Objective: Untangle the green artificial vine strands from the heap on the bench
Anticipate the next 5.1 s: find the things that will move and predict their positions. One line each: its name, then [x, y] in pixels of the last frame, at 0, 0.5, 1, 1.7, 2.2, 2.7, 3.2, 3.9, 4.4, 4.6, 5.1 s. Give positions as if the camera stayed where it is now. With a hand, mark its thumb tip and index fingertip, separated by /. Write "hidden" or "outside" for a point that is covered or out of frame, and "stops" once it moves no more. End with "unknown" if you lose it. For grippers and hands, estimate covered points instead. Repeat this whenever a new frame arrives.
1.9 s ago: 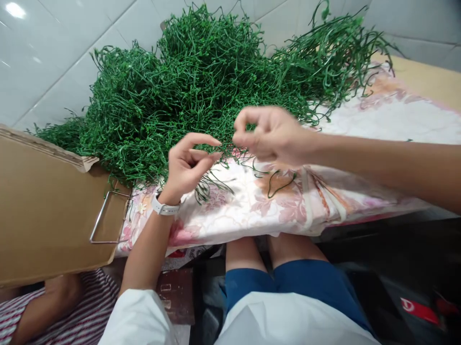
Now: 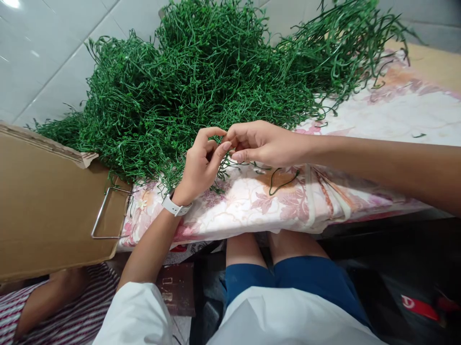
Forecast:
small bunch of green vine strands: [221, 171] [223, 184] [220, 191] [207, 176] [221, 179] [224, 177] [212, 181] [222, 177] [213, 179] [213, 177] [219, 172]
left hand: [229, 145]/[225, 138] [242, 160]/[238, 150] [235, 164]/[235, 161] [205, 131]/[206, 129] [228, 153]/[229, 139] [235, 163]/[237, 144] [221, 152]/[227, 136] [230, 153]/[227, 132] [218, 151]/[210, 115] [218, 146]/[210, 116] [224, 146]/[214, 119]
right hand: [228, 164]/[228, 152] [219, 174]/[236, 164] [230, 177]/[235, 163] [247, 109]/[250, 86] [231, 169]/[224, 149] [239, 161]/[230, 152] [284, 47]/[296, 33] [229, 164]/[227, 151] [287, 90]/[273, 77] [283, 66]/[282, 48] [232, 155]/[225, 150]

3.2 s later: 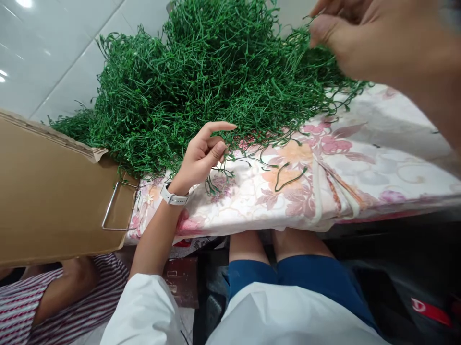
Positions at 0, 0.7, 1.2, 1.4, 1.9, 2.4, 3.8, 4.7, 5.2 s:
small bunch of green vine strands: [218, 175] [228, 172] [218, 173] [218, 172] [224, 166] [221, 171] hidden hidden hidden
thin green vine strand: hidden hidden hidden hidden hidden hidden [247, 125] outside hidden
left hand: [227, 146]/[233, 130] [237, 148]/[233, 127] [225, 146]/[217, 109] [224, 140]/[217, 110] [230, 141]/[221, 113] [226, 138]/[218, 112] [237, 138]/[233, 132] [232, 140]/[235, 148] [226, 141]/[231, 147]
right hand: [295, 36]/[308, 21] [235, 158]/[233, 146] [297, 83]/[283, 70] [293, 58]/[293, 39] [238, 150]/[231, 145] [305, 30]/[298, 7] [272, 107]/[261, 122] outside/[350, 16] unknown

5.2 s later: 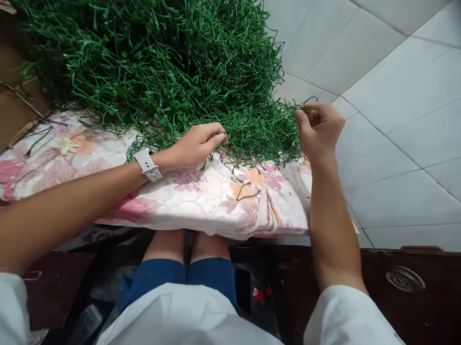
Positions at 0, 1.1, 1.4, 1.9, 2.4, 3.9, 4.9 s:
left hand: [223, 138]/[222, 145] [225, 132]/[221, 141] [228, 138]/[221, 149] [229, 147]/[226, 152] [218, 131]/[222, 137] [226, 141]/[228, 141] [222, 151]/[246, 148]

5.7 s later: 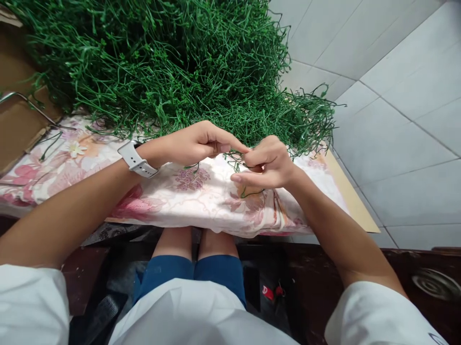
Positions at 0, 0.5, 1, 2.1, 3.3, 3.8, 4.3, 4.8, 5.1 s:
branched green vine sprig: hidden hidden hidden hidden hidden [248, 134] [265, 113] [259, 110] [296, 99]
left hand: [216, 155]/[250, 160] [213, 126]/[221, 139] [246, 155]/[242, 133] [216, 131]/[195, 134] [227, 97]/[238, 122] [240, 145]/[242, 143] [228, 141]/[225, 120] [224, 136]/[217, 120] [219, 140]/[219, 113]
right hand: [230, 177]/[271, 169] [346, 88]/[332, 124] [246, 132]/[247, 144] [346, 80]/[333, 100] [271, 106]/[272, 121] [245, 126]/[231, 133] [279, 100]/[258, 114] [294, 91]/[274, 108] [350, 69]/[304, 96]

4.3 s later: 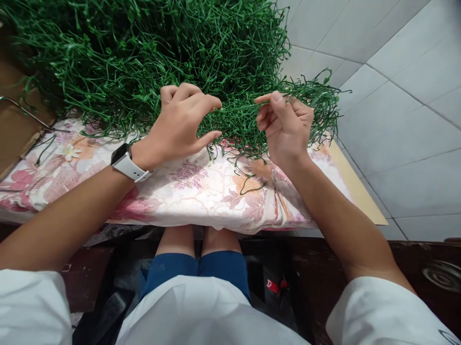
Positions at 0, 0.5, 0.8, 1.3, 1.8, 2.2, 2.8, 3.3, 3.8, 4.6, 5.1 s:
branched green vine sprig: [261, 104] [255, 101] [295, 87] [276, 106] [256, 146] [253, 147] [239, 136] [237, 153] [250, 166] [269, 161] [257, 166]
left hand: [224, 136]/[220, 114] [219, 131]/[212, 114] [215, 136]/[214, 107] [227, 117]/[211, 121] [229, 130]/[221, 123] [230, 113]/[217, 132] [236, 134]/[221, 136] [234, 143]/[225, 141] [205, 143]/[211, 153] [212, 131]/[221, 127] [239, 157]/[235, 148]
right hand: [275, 89]/[254, 106] [292, 78]/[271, 98] [353, 50]/[304, 84] [307, 83]/[247, 127] [234, 134]/[231, 133] [237, 131]/[228, 139] [246, 119]/[241, 137] [250, 113]/[243, 132] [243, 117]/[238, 139] [297, 91]/[267, 129] [300, 77]/[246, 138]

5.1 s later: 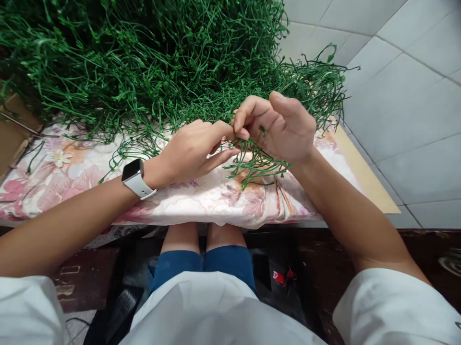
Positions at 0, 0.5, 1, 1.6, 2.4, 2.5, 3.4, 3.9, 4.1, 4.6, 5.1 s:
branched green vine sprig: [254, 161] [243, 159] [247, 156] [249, 160] [239, 153] [238, 151] [285, 102] [248, 119] [258, 111] [260, 105] outside
left hand: [234, 153]/[231, 142] [226, 139]/[221, 145] [238, 139]/[226, 129] [239, 152]/[231, 150] [237, 153]/[219, 142] [240, 151]/[219, 143] [233, 134]/[210, 130] [223, 107]/[199, 105] [203, 86]/[184, 91] [213, 132]/[211, 125] [204, 95]/[183, 84]
right hand: [295, 54]/[239, 132] [286, 61]/[240, 126] [282, 60]/[235, 124] [246, 100]/[230, 130] [243, 89]/[261, 123] [247, 85]/[263, 120] [320, 51]/[310, 72] [264, 104]/[256, 87] [265, 100]/[278, 67] [269, 87]/[298, 70] [304, 24]/[276, 73]

